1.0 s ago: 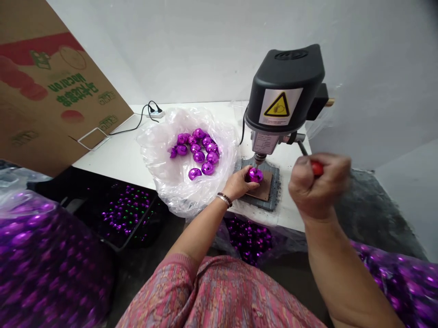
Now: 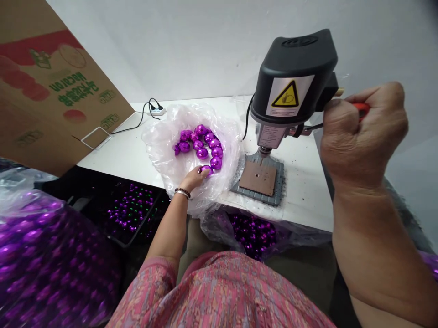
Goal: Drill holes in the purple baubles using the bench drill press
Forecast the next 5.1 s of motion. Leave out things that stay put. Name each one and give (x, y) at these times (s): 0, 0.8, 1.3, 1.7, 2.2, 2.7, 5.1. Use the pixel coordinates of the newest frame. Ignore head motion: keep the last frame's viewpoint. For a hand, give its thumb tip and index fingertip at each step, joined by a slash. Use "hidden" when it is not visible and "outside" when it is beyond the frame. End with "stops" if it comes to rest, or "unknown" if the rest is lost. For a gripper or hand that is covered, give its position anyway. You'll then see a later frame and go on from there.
purple bauble: (205, 169) (253, 168) (261, 169) (262, 170) (261, 170) (261, 171) hidden
purple bauble: (216, 163) (216, 163) (216, 163) (216, 163) (216, 163) (216, 163) (242, 168)
drill press lever with red knob: (360, 110) (371, 65) (370, 65) (371, 74) (348, 130) (324, 162) (360, 101)
left hand: (209, 169)/(206, 172) (255, 175)/(250, 165) (258, 179)/(258, 162) (260, 180)/(259, 161) (261, 180)/(258, 160) (262, 180)/(259, 161) (249, 174)/(249, 164)
right hand: (339, 101)/(336, 107) (347, 57)/(362, 74) (346, 58)/(362, 75) (343, 68)/(362, 80) (328, 117)/(337, 126) (309, 153)/(314, 153) (337, 89)/(341, 94)

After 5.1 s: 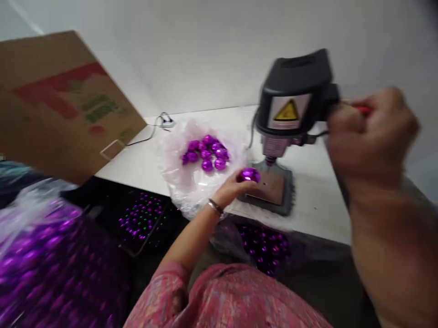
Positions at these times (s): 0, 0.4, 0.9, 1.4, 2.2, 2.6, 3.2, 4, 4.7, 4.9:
purple bauble: (249, 176) (259, 174) (266, 177) (268, 179) (267, 178) (269, 179) (266, 198) hidden hidden hidden
purple bauble: (220, 164) (220, 164) (220, 164) (220, 164) (220, 164) (220, 164) (220, 164) (222, 159) (260, 175) (264, 176)
drill press lever with red knob: (363, 110) (369, 77) (371, 78) (370, 106) (331, 171) (327, 177) (364, 125) (369, 114) (373, 87) (373, 88)
left hand: (257, 182)/(257, 172) (266, 178)/(263, 174) (270, 185)/(265, 169) (271, 188)/(266, 169) (270, 188)/(266, 169) (271, 188)/(266, 169) (259, 208)/(269, 185) (224, 165)/(220, 155) (263, 181)/(258, 170) (265, 184)/(261, 168)
right hand: (339, 100)/(343, 104) (350, 71)/(360, 86) (351, 69)/(364, 85) (338, 97)/(360, 108) (315, 163)/(321, 163) (311, 169)/(316, 168) (338, 113)/(343, 122) (339, 104)/(348, 119) (344, 77)/(371, 92) (343, 77)/(371, 94)

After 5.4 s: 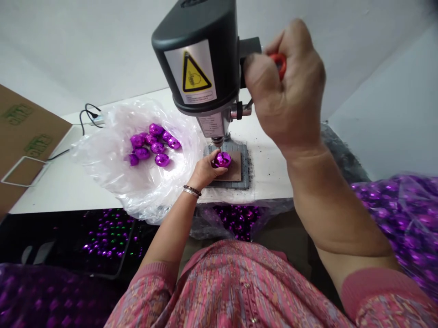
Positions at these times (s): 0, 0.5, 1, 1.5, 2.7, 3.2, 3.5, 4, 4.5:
purple bauble: (223, 160) (224, 160) (224, 160) (226, 188) hidden hidden hidden hidden hidden
purple bauble: (162, 159) (162, 159) (162, 159) (162, 159) hidden (215, 159) (220, 159) (223, 160) (224, 160)
drill press lever with red knob: (277, 65) (264, 141) (260, 152) (282, 86) (275, 92) (276, 27) (277, 26) (277, 75) (262, 144)
left hand: (226, 169)/(220, 149) (227, 169)/(222, 150) (227, 170)/(220, 150) (220, 199)/(229, 173) unknown
right hand: (249, 56)/(272, 71) (248, 137)/(250, 135) (248, 148)/(249, 148) (254, 73)/(260, 83) (248, 83)/(263, 94) (252, 11)/(274, 35) (262, 11)/(274, 34) (246, 68)/(269, 78) (248, 140)/(250, 136)

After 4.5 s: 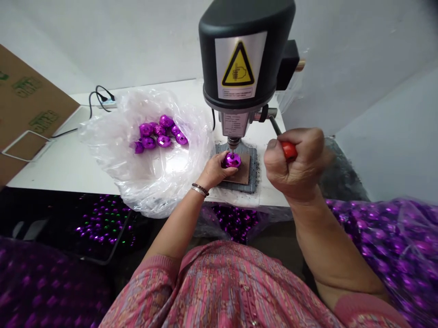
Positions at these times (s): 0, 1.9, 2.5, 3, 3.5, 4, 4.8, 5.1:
purple bauble: (181, 138) (173, 131) (214, 162) (227, 157) (233, 160) stops
drill press lever with red knob: (288, 149) (317, 95) (330, 31) (332, 26) (333, 30) (290, 148) (277, 164) (320, 99)
left hand: (236, 169)/(231, 152) (185, 131)/(185, 134) (213, 162)/(212, 150) (230, 163)/(225, 152) (235, 169)/(232, 151) (236, 169)/(233, 152) (236, 170)/(232, 152) (235, 172)/(231, 155)
right hand: (273, 144)/(276, 139) (290, 86)/(298, 98) (303, 18)/(317, 46) (313, 2)/(325, 39) (309, 15)/(328, 41) (274, 139)/(278, 139) (266, 156)/(267, 158) (294, 99)/(291, 110)

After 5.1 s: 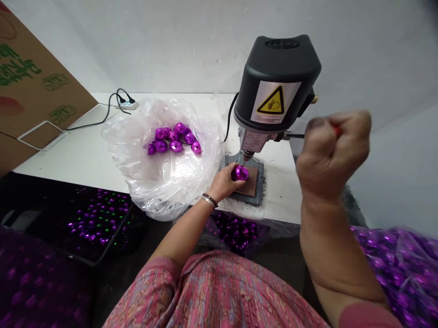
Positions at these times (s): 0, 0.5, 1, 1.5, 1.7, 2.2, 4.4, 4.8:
purple bauble: (196, 148) (195, 147) (186, 141) (233, 169) (236, 170) (241, 171) hidden hidden
purple bauble: (175, 146) (175, 146) (175, 146) (175, 146) (175, 146) (175, 146) (176, 145) (210, 162)
drill press lever with red knob: (335, 131) (338, 126) (347, 110) (347, 79) (347, 78) (349, 86) (338, 130) (351, 91)
left hand: (243, 183)/(241, 167) (194, 146)/(193, 143) (184, 141)/(190, 144) (237, 176)/(234, 166) (239, 176)/(237, 167) (243, 180)/(239, 161) (183, 144)/(181, 145) (210, 165)/(214, 158)
right hand: (314, 128)/(309, 136) (314, 114)/(316, 126) (325, 96)/(322, 114) (327, 65)/(339, 88) (331, 62)/(341, 87) (324, 73)/(345, 93) (310, 122)/(317, 131) (326, 71)/(328, 91)

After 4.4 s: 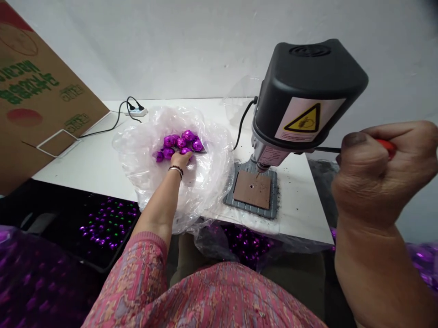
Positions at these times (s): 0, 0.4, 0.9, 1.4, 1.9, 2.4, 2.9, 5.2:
purple bauble: (185, 152) (223, 173) (248, 178) (255, 182) (255, 182) (255, 182) (254, 182) hidden
drill press lever with red knob: (386, 148) (398, 101) (395, 85) (395, 84) (345, 187) (330, 195) (329, 198) (374, 163)
left hand: (192, 151)/(190, 152) (223, 177)/(226, 168) (251, 184)/(249, 174) (256, 191)/(248, 169) (257, 192)/(250, 171) (256, 192)/(250, 171) (257, 192)/(251, 172) (200, 176)/(193, 164)
right hand: (346, 137)/(354, 146) (364, 78)/(367, 100) (376, 67)/(388, 95) (375, 65)/(391, 93) (326, 173)/(335, 176) (312, 183)/(320, 185) (315, 186)/(316, 189) (339, 151)/(342, 158)

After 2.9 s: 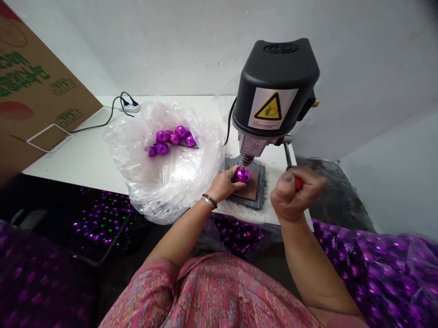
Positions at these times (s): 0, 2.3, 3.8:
purple bauble: hidden (187, 166) (242, 174)
drill press lever with red knob: (298, 183) (331, 149) (350, 81)
left hand: (244, 184)/(240, 166) (190, 170)/(184, 158) (245, 183)/(241, 165)
right hand: (287, 173)/(287, 175) (303, 139)/(309, 147) (336, 64)/(342, 89)

